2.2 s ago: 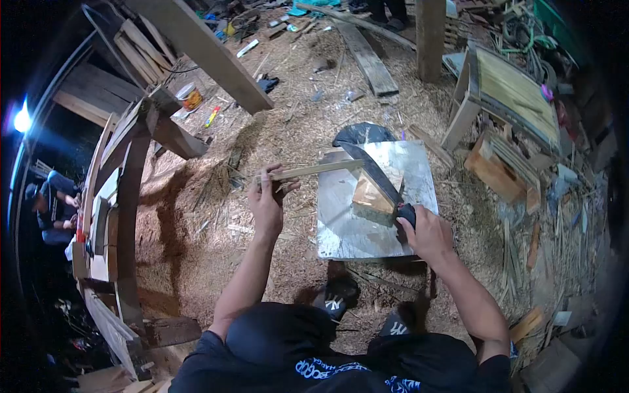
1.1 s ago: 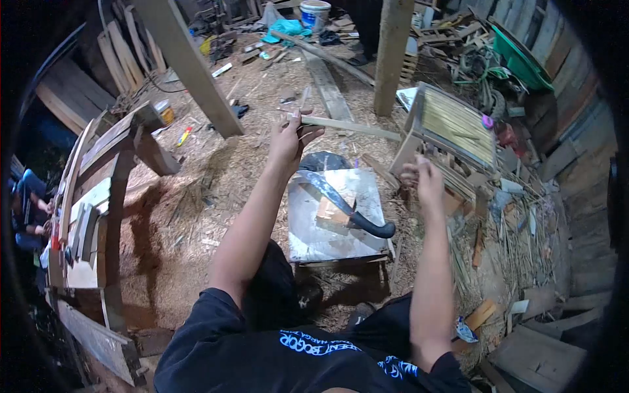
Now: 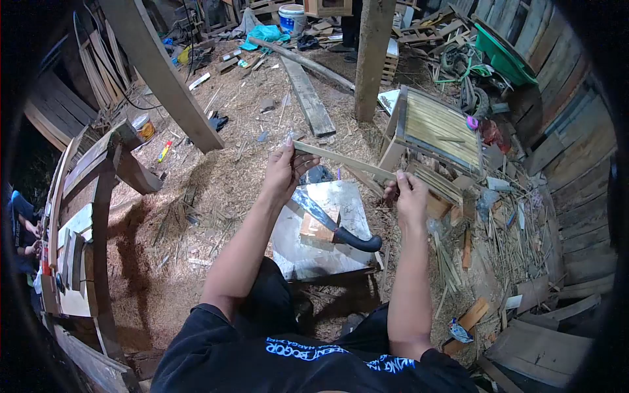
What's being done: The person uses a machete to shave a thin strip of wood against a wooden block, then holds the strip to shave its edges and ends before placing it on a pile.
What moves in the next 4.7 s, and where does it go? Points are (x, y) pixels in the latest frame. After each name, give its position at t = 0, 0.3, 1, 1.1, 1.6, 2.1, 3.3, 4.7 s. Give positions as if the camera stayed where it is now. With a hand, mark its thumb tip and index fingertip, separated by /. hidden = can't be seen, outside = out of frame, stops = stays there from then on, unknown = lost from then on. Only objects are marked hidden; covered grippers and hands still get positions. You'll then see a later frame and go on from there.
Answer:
thin wood strip: (345, 160) (347, 159) (320, 137) (305, 117) hidden hidden hidden hidden
left hand: (286, 136)/(305, 142) (289, 139)/(306, 146) (260, 122)/(274, 124) (235, 107)/(253, 111) unknown
right hand: (399, 168)/(393, 174) (402, 168)/(395, 173) (376, 146)/(373, 144) (378, 122)/(372, 123) unknown

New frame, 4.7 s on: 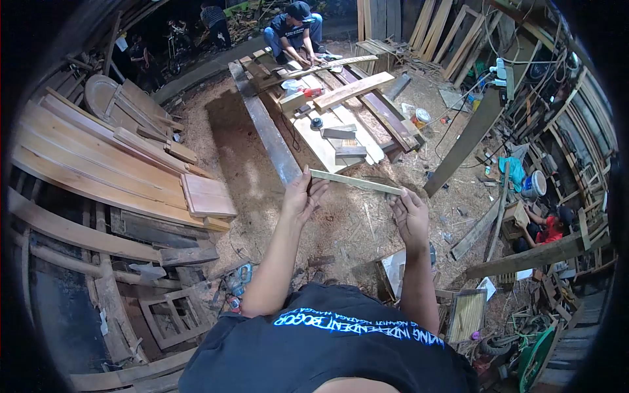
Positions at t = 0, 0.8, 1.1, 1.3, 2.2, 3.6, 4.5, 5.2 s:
thin wood strip: (356, 182) (352, 184) (352, 184) (351, 184) (353, 187) (425, 229) (458, 245) (443, 268)
left hand: (305, 165)/(317, 172) (300, 167)/(312, 172) (299, 166)/(311, 170) (299, 166)/(310, 171) (310, 170)/(310, 176) (399, 188)/(399, 190) (452, 205)/(451, 207) (448, 245)/(446, 246)
right hand: (406, 190)/(400, 185) (403, 188)/(399, 188) (401, 188)/(396, 190) (400, 189)/(396, 190) (394, 191)/(394, 192) (471, 262)/(462, 266) (481, 280)/(472, 281) (449, 289)/(448, 289)

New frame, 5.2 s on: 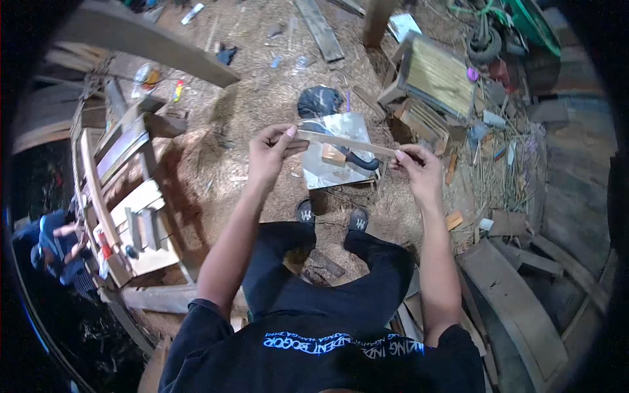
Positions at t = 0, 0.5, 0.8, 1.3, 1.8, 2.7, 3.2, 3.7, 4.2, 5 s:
thin wood strip: (346, 142) (354, 129) (354, 130) (356, 130) (374, 132) (394, 152) (390, 152) stops
left hand: (291, 126)/(296, 125) (336, 131)/(337, 127) (335, 132)/(336, 128) (332, 141)/(333, 137) (325, 138)/(327, 135) (332, 137)/(332, 138) (326, 135)/(326, 136) stops
right hand: (401, 149)/(398, 148) (382, 147)/(382, 145) (384, 152)/(382, 149) (390, 155)/(387, 151) (405, 158)/(402, 156) (417, 168)/(414, 166) (414, 167)/(411, 165) (410, 169)/(408, 167) (418, 194)/(420, 193) (428, 217)/(429, 215)

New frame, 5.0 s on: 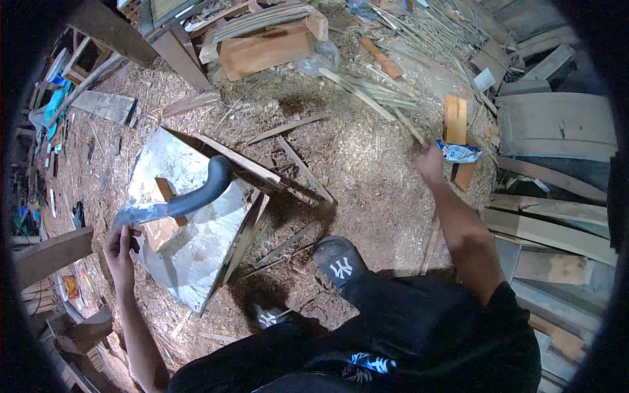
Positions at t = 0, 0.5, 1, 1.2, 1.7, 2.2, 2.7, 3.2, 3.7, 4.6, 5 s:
machete with black handle: (173, 207) (173, 207) (173, 207) (173, 207) (160, 216) (165, 188) (278, 124) (303, 124) (288, 141) stops
thin wood strip: (411, 128) (421, 129) (354, 119) (325, 127) (325, 127) hidden hidden hidden hidden hidden hidden
right hand: (425, 145)/(425, 141) (444, 145)/(442, 144) (391, 127)/(390, 130) (353, 115)/(355, 112) (194, 213)/(195, 188) (219, 185)/(216, 166) (317, 141)/(328, 131) (337, 140)/(340, 125) (220, 168)/(226, 155) (217, 182)/(219, 175) (293, 127)/(286, 116)

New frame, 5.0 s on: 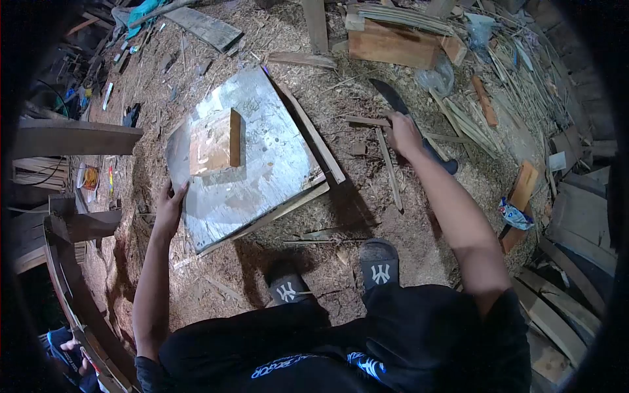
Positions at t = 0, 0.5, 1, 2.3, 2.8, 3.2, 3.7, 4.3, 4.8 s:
thin wood strip: (381, 123) (399, 98) (429, 94) (438, 121) (374, 120) (360, 117) (306, 151) (298, 139) (368, 106)
left hand: (184, 182)/(181, 173) (182, 182)/(177, 174) (183, 181)/(181, 170) (182, 181)/(181, 171) (164, 168)/(159, 162) (196, 141)/(205, 130) (271, 148)/(276, 140) (233, 133)/(241, 133) (235, 127)/(241, 113)
right hand: (388, 125)/(385, 112) (402, 112)/(402, 104) (436, 86)/(435, 81) (447, 76)/(449, 109) (375, 118)/(373, 126) (365, 119)/(358, 115) (328, 152)/(329, 150) (337, 146)/(335, 133) (400, 126)/(400, 112)

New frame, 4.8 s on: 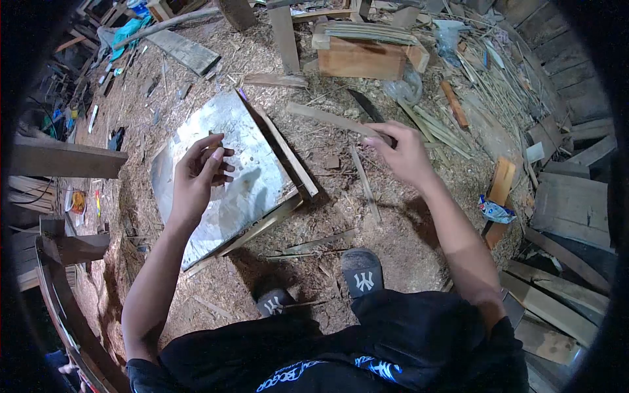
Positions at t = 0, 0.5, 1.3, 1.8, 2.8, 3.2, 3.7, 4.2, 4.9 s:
thin wood strip: (339, 121) (368, 34) (358, 32) (358, 32) (358, 32) (358, 32) hidden hidden hidden
thin wood strip: hidden hidden hidden (356, 26) (361, 27) (365, 26) (296, 70) (194, 139) (140, 172)
left hand: (219, 148)/(224, 134) (235, 138)/(239, 123) (230, 143)/(233, 129) (230, 144)/(234, 130) (229, 144)/(233, 131) (226, 143)/(230, 132) (195, 121)/(204, 105) (139, 152)/(152, 151) (86, 174)/(95, 181)
right hand: (370, 137)/(369, 124) (407, 37)/(404, 29) (402, 32)/(401, 29) (389, 37)/(392, 34) (397, 32)/(394, 32) (401, 24)/(400, 23) (334, 60)/(333, 57) (301, 76)/(306, 84) (264, 114)/(267, 112)

